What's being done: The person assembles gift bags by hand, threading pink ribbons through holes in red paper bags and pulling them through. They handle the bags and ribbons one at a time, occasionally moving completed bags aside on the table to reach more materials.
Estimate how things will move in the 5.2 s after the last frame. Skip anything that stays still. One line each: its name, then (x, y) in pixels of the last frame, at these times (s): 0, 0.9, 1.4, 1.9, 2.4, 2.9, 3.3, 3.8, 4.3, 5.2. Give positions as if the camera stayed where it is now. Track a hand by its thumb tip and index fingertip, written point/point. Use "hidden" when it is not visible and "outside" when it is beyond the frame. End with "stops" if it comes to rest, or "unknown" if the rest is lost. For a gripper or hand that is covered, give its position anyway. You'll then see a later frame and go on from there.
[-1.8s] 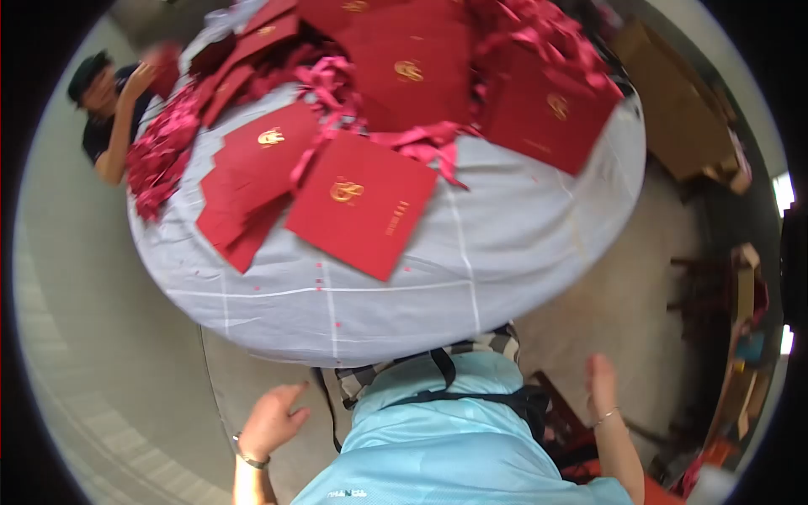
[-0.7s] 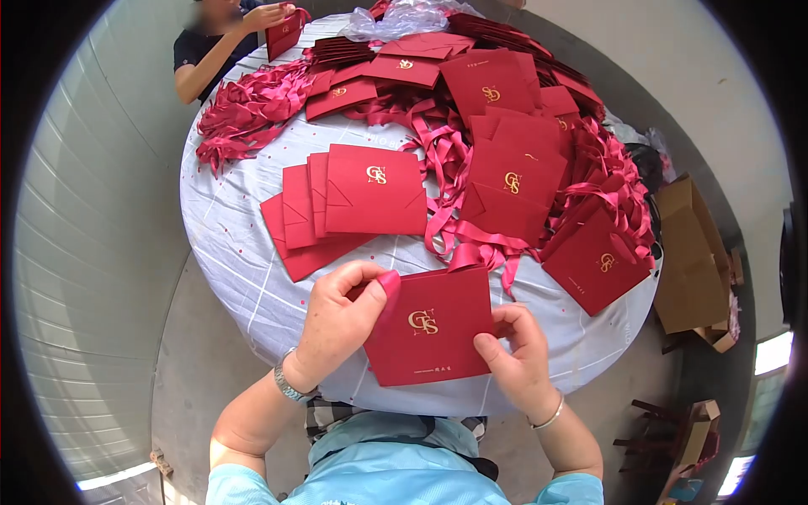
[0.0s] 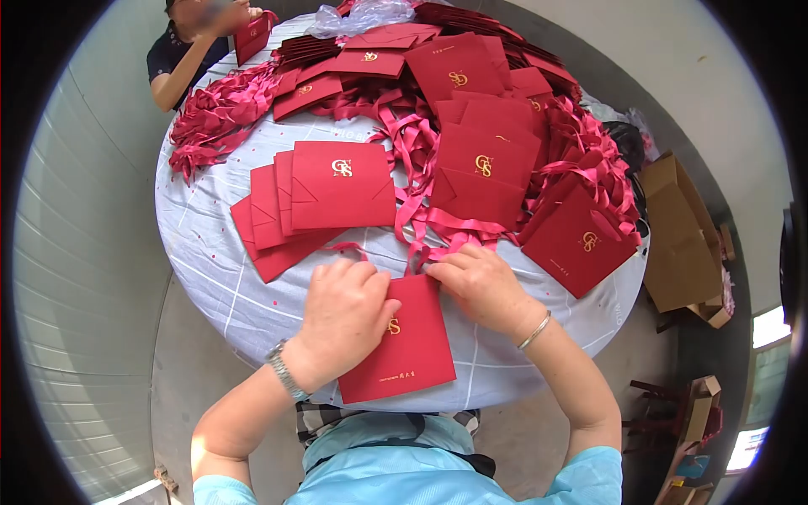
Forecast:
pink satin ribbon: (432, 256) (412, 286) (390, 280) (392, 282) (389, 281) (393, 279) (388, 282) (386, 282) stops
left hand: (389, 308)/(386, 284) (383, 289)/(386, 278) (381, 291)/(387, 282) (379, 290)/(385, 282) (373, 291)/(379, 282) (370, 282)/(381, 276) (371, 286)/(382, 280) stops
right hand: (448, 287)/(436, 274) (415, 297)/(413, 284) (400, 287)/(400, 279) (401, 289)/(403, 282) (399, 287)/(401, 280) (401, 282)/(402, 277) (397, 284)/(396, 279) (396, 284)/(395, 279) (385, 271)/(388, 272) (394, 286)/(394, 279)

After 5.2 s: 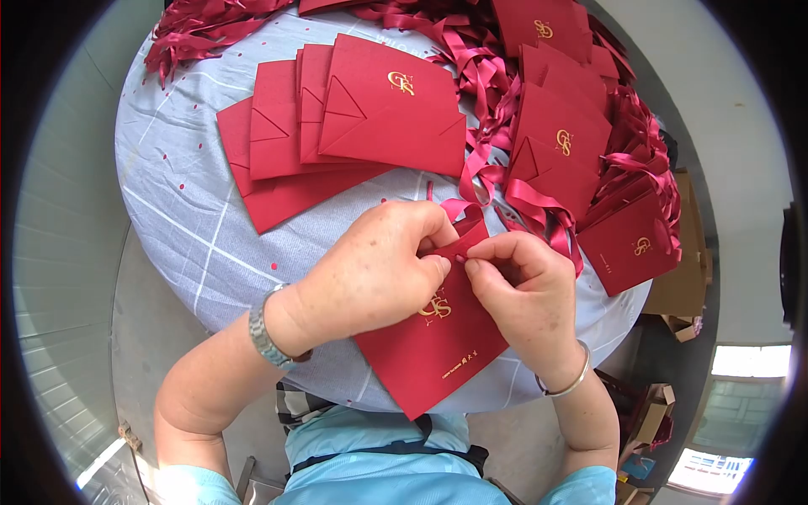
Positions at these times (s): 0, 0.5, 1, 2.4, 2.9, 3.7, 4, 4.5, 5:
red paper gift bag: (433, 326) (433, 324) (437, 341) (452, 312) (484, 307) (464, 304) (468, 307) (465, 305) (460, 315)
pink satin ribbon: (463, 259) (460, 234) (475, 281) (527, 272) (530, 278) (506, 246) (509, 243) (450, 260) (449, 265)
left hand: (438, 266)/(444, 258) (428, 251)/(442, 233) (445, 268)/(455, 260) (406, 261)/(393, 254) (443, 273)/(440, 259) (414, 282)/(420, 267) (416, 286)/(427, 270) (423, 259)/(429, 246) (425, 262)/(427, 260)
right hand: (471, 264)/(471, 253) (464, 235)/(466, 211) (463, 291)/(479, 253) (598, 340)/(605, 305) (550, 327)/(543, 313) (451, 286)/(456, 289) (454, 281)/(460, 289) (461, 264)/(466, 273) (454, 282)/(457, 282)

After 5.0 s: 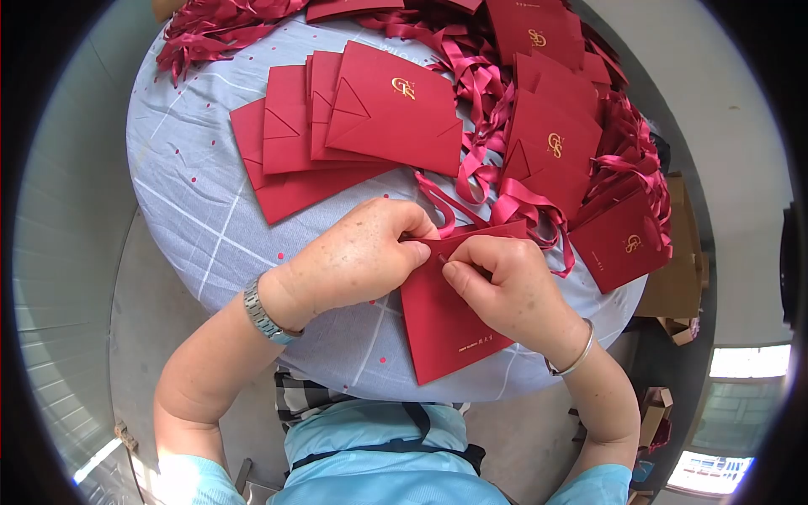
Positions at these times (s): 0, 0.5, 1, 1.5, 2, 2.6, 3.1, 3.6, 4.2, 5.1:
red paper gift bag: (457, 303) (461, 290) (468, 275) (480, 292) (496, 251) (479, 259) (473, 260) (485, 264) (675, 273) (626, 258)
pink satin ribbon: (447, 260) (440, 248) (447, 233) (458, 256) (499, 229) (426, 257) (405, 245) (457, 213) (679, 262) (657, 253)
left hand: (424, 252)/(426, 251) (424, 247)/(431, 232) (430, 240)/(443, 225) (437, 252)/(449, 248) (419, 259)/(437, 251) (335, 220)/(337, 216) (250, 149)/(247, 141) (471, 240)/(450, 229) (648, 258)/(664, 209) (370, 119)/(351, 79)
right hand: (451, 271)/(455, 272) (453, 255)/(459, 259) (459, 237)/(473, 219) (454, 274)/(477, 249) (452, 327)/(479, 291) (475, 334)/(497, 283) (465, 331)/(486, 272) (469, 338)/(495, 278) (672, 300)/(670, 295) (538, 236)/(549, 204)

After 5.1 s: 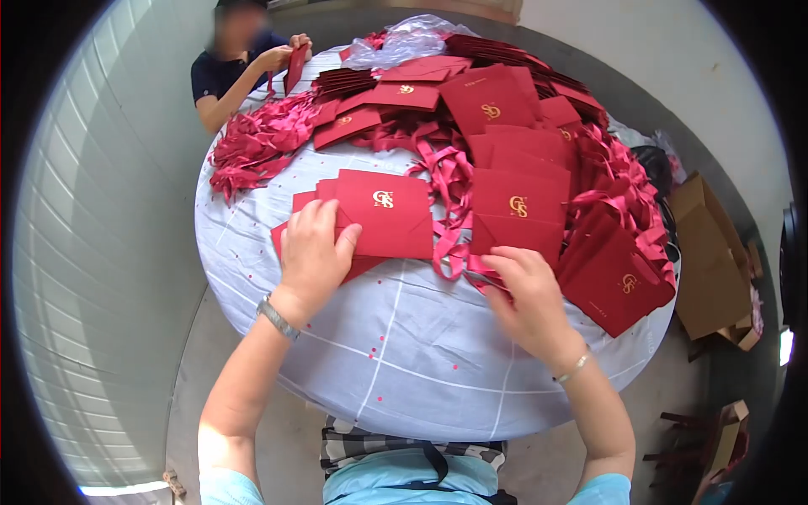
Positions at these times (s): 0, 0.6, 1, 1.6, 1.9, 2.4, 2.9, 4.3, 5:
red paper gift bag: (383, 216) (386, 245) (401, 345) (387, 354) (400, 359) stops
pink satin ribbon: (485, 271) (476, 317) (486, 328) (468, 327) (433, 320) (425, 321) (418, 317) stops
left hand: (354, 230)/(337, 204) (339, 277)/(330, 269) (337, 336)/(335, 292) (402, 327)/(406, 293) (405, 320)/(408, 312) (405, 320)/(413, 319) (403, 321)/(413, 314) (395, 330)/(409, 326) (399, 331)/(410, 322)
right hand: (490, 290)/(489, 262) (506, 365)/(511, 353) (498, 330)/(499, 315) (462, 306)/(462, 301) (436, 331)/(442, 322) (427, 324)/(436, 319) (425, 318)/(437, 317) (422, 332)/(425, 324) (419, 324)/(428, 322)

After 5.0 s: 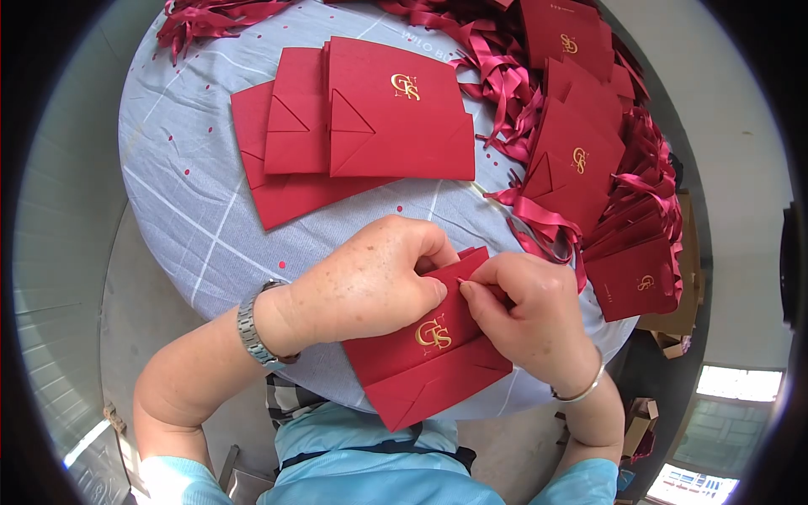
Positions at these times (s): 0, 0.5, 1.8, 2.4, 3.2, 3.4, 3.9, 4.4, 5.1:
red paper gift bag: (428, 338) (426, 344) (448, 365) (473, 320) (471, 330) (462, 331) (448, 328) (447, 328) (439, 317)
pink satin ribbon: (462, 283) (449, 272) (471, 274) (535, 282) (552, 298) (502, 299) (469, 291) (464, 283) (447, 267)
left hand: (434, 293)/(446, 278) (433, 283)/(447, 266) (385, 191)/(393, 183) (415, 273)/(391, 269) (426, 279)/(421, 271) (420, 281)/(416, 275) (405, 291)/(409, 276) (403, 291)/(403, 276) (392, 263)/(388, 254)
right hand: (469, 288)/(483, 289) (473, 280)/(477, 276) (494, 329)/(512, 299) (569, 338)/(572, 290) (542, 346)/(550, 332) (461, 339)/(456, 325) (452, 307)/(453, 309) (441, 299)/(450, 306) (418, 275)/(436, 290)

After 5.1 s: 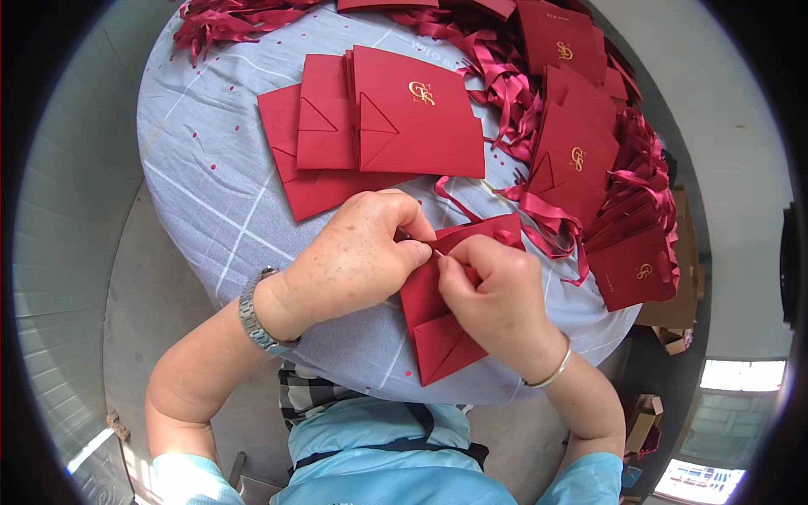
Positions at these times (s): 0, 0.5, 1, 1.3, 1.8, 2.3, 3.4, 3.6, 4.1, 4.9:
red paper gift bag: (461, 299) (463, 295) (467, 307) (465, 308) (462, 297) (476, 304) (479, 275) (478, 278) (493, 281) (558, 316)
pink satin ribbon: (467, 252) (508, 234) (485, 255) (480, 255) (470, 252) (478, 265) (464, 259) (432, 243) (470, 239) (540, 263)
left hand: (416, 251)/(412, 243) (418, 248)/(417, 240) (425, 249)/(427, 246) (423, 248)/(423, 244) (418, 246)/(416, 239) (449, 242)/(449, 236) (397, 208)/(403, 205) (350, 129)/(348, 132) (457, 245)/(444, 239) (508, 289)/(495, 261)
right hand: (441, 261)/(457, 275) (448, 272)/(458, 276) (461, 271)/(478, 282) (456, 265)/(474, 278) (448, 249)/(460, 259) (452, 282)/(472, 243) (450, 371)/(466, 328) (453, 372)/(464, 330) (454, 373)/(467, 334) (597, 327)/(592, 296)

